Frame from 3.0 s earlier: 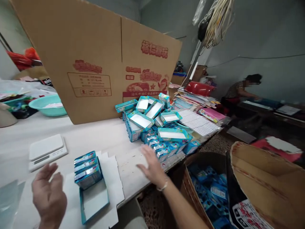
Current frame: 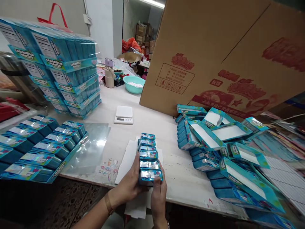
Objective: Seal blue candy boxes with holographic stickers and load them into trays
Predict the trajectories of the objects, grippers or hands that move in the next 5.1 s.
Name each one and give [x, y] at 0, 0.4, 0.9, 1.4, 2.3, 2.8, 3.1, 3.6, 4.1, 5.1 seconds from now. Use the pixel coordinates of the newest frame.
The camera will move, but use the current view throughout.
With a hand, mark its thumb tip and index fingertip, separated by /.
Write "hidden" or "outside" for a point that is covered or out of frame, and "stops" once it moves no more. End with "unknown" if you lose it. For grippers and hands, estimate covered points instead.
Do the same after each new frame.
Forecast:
bunch of blue candy boxes: [148, 145] [148, 145] [148, 145] [148, 145] [131, 140] [89, 137] [93, 138] stops
bunch of blue candy boxes: [150, 171] [147, 172] [149, 174] [152, 175] [106, 180] outside [116, 167] stops
teal display tray: [149, 164] [149, 164] [149, 164] [147, 166] [124, 159] [72, 158] [87, 153] stops
foldable white and teal cardboard tray: [131, 162] [131, 162] [131, 162] [131, 162] [131, 162] [131, 162] [131, 162] [149, 172] [159, 178] [160, 177]
left hand: [149, 187]/[141, 154] [143, 187]/[137, 159] [142, 184]/[136, 160] [144, 185]/[137, 159] [116, 177]/[117, 150] [38, 168]/[54, 152] [61, 171]/[55, 157] [138, 164]/[129, 148] [139, 158]/[138, 151] [144, 147]/[141, 140]
right hand: [158, 176]/[158, 162] [149, 176]/[157, 162] unknown

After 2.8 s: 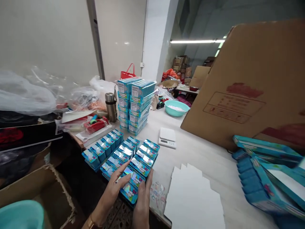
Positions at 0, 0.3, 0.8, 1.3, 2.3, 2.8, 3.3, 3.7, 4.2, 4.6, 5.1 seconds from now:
bunch of blue candy boxes: [133, 181] [134, 173] stops
foldable white and teal cardboard tray: [194, 200] [194, 200] [212, 218] outside outside [225, 228] [227, 224] outside outside outside outside
left hand: [129, 171]/[131, 160] [134, 178]/[128, 164] [190, 200]/[177, 175] [199, 193]/[192, 183] [201, 181]/[192, 169] [199, 181]/[192, 170] [194, 176]/[186, 167] [208, 180]/[205, 171] [215, 181]/[215, 181] [213, 178]/[212, 179] [212, 178]/[208, 174]
right hand: [142, 182]/[150, 170] [149, 186]/[155, 173] [224, 223]/[233, 213] [264, 228]/[242, 198] [218, 197]/[221, 186] [225, 203]/[229, 192] [244, 205]/[241, 190] outside/[245, 199] [243, 207]/[233, 190] [233, 192]/[214, 187] unknown

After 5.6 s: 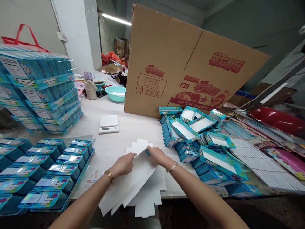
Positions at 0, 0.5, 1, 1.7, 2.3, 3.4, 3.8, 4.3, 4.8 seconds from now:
foldable white and teal cardboard tray: [130, 179] [133, 175] [132, 173] [141, 160] [138, 183] [132, 178] [136, 175] [135, 174] [139, 144]
foldable white and teal cardboard tray: [149, 191] [149, 191] [149, 191] [149, 191] [149, 191] [149, 191] [149, 191] [149, 191] [144, 177]
left hand: [137, 161]/[138, 154] [134, 168]/[137, 160] [126, 165]/[129, 167] [129, 153]/[122, 140] [137, 160]/[134, 151] [129, 169]/[136, 160] [134, 170]/[137, 160] [121, 165]/[125, 165] [132, 140]/[129, 139]
right hand: [148, 159]/[149, 154] [144, 162]/[144, 161] [144, 162]/[142, 163] [146, 157]/[142, 144] [143, 150]/[142, 154] [145, 164]/[146, 159] [142, 164]/[142, 160] [143, 159]/[142, 156] [157, 156]/[160, 151]

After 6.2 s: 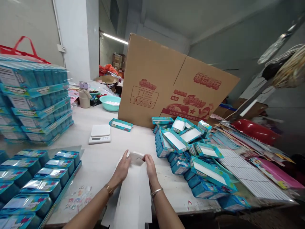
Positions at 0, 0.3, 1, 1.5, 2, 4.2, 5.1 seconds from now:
foldable white and teal cardboard tray: [134, 194] [131, 198] [129, 203] [124, 187] [124, 186] [123, 184] [127, 162]
left hand: [129, 156]/[129, 151] [128, 157]/[128, 151] [131, 156]/[133, 155] [125, 176]/[131, 169] [115, 177]/[118, 178] [120, 175]/[127, 165] [118, 155]/[118, 155]

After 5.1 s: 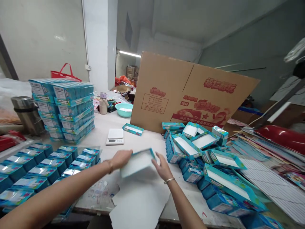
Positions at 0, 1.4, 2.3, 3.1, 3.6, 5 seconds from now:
foldable white and teal cardboard tray: [138, 162] [128, 126] stops
foldable white and teal cardboard tray: [141, 200] [145, 191] [128, 193] [134, 185] [144, 185] [135, 194]
left hand: [131, 154]/[131, 155] [141, 157]/[141, 156] [134, 175]/[138, 170] [128, 175]/[131, 175] [138, 164]/[140, 162] [139, 176]/[141, 165]
right hand: [152, 160]/[153, 153] [153, 158]/[151, 162] [148, 173]/[150, 169] [145, 174]/[144, 175] [143, 171]/[138, 161] [145, 174]/[147, 170]

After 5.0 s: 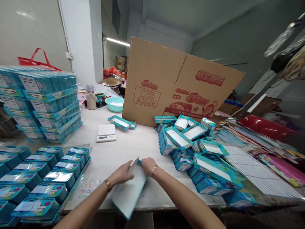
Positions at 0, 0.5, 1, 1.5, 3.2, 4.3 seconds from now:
foldable white and teal cardboard tray: [130, 190] [128, 181] [128, 180] hidden [132, 135] [132, 135]
empty teal display tray: [178, 138] [178, 138] [178, 138] [178, 138] hidden [154, 142]
left hand: [133, 172]/[135, 161] [127, 176]/[128, 171] [121, 172]/[124, 174] unknown
right hand: [140, 169]/[141, 165] [137, 171]/[137, 168] [138, 170]/[137, 170] [169, 182]/[162, 184] unknown

